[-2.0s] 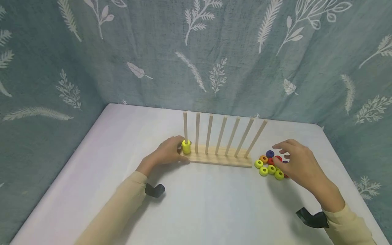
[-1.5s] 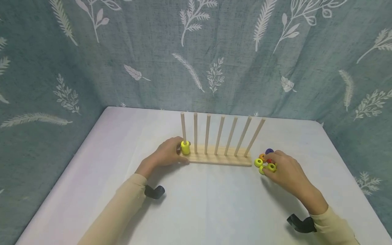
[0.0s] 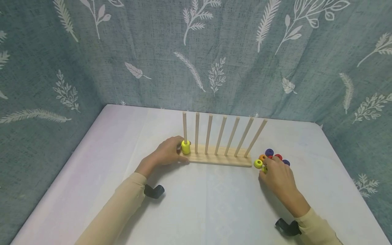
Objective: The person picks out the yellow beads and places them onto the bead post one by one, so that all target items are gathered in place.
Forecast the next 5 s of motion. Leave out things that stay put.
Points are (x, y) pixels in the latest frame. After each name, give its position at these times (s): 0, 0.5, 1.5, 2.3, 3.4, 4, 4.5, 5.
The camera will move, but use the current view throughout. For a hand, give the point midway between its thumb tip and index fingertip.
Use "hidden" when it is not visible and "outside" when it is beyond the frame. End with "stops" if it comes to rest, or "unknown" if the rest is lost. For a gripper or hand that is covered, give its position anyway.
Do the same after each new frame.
yellow bead: (265, 169) (269, 166) (272, 147) (259, 129) (217, 117) (200, 114) (187, 112) (184, 112)
right hand: (258, 168) (262, 166) (261, 148) (249, 132) (209, 118) (194, 116) (182, 113) (178, 114)

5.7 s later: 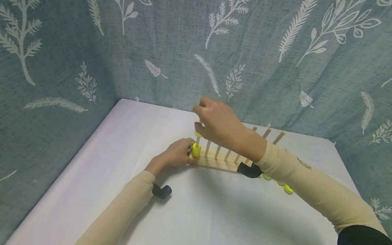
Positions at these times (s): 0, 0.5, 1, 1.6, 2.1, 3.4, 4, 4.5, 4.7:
yellow bead: (198, 134) (197, 144) stops
yellow bead: (273, 175) (273, 175) (273, 175) (273, 175) (273, 175) (271, 175) (273, 175) (278, 172) (281, 168)
right hand: (194, 121) (206, 118) (262, 120) (286, 154) (267, 169) (260, 173) (263, 173) (266, 172) (269, 168)

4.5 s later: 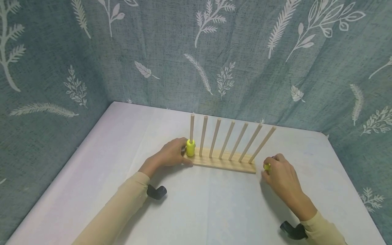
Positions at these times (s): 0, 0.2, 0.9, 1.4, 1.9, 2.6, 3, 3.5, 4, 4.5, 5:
yellow bead: (267, 167) (270, 164) (283, 152) (287, 144) (288, 126) (278, 124) (269, 124) (250, 124) (231, 122) (215, 120) hidden
right hand: (259, 168) (261, 164) (273, 153) (276, 144) (278, 128) (268, 126) (258, 127) (241, 126) (224, 124) (210, 123) (195, 120)

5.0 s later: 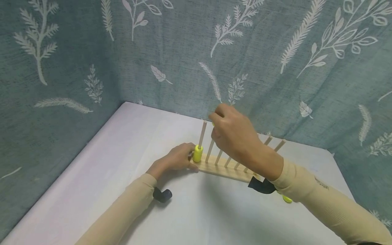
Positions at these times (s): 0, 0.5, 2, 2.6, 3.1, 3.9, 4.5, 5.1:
right hand: (211, 125) (203, 125) (198, 127) (214, 117) (268, 123) (294, 157) (290, 182) (284, 192)

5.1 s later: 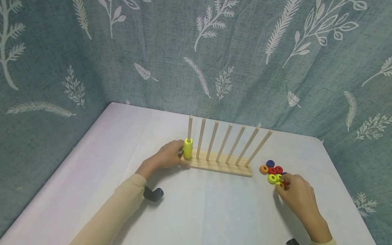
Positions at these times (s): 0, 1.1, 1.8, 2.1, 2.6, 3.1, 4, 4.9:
yellow bead: (279, 185) (280, 185) (289, 185) (291, 182) (297, 168) (298, 154) (278, 130) (234, 123)
right hand: (273, 183) (272, 185) (279, 184) (281, 182) (286, 167) (288, 153) (267, 133) (227, 124)

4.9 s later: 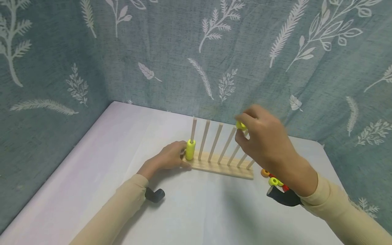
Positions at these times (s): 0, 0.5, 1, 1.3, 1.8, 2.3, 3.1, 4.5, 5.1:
yellow bead: (241, 126) (221, 122) (208, 120) (203, 119) (195, 119) (193, 119) (192, 138) stops
right hand: (233, 127) (214, 123) (201, 121) (197, 120) (190, 120) (186, 120) (191, 122) (282, 164) (267, 177)

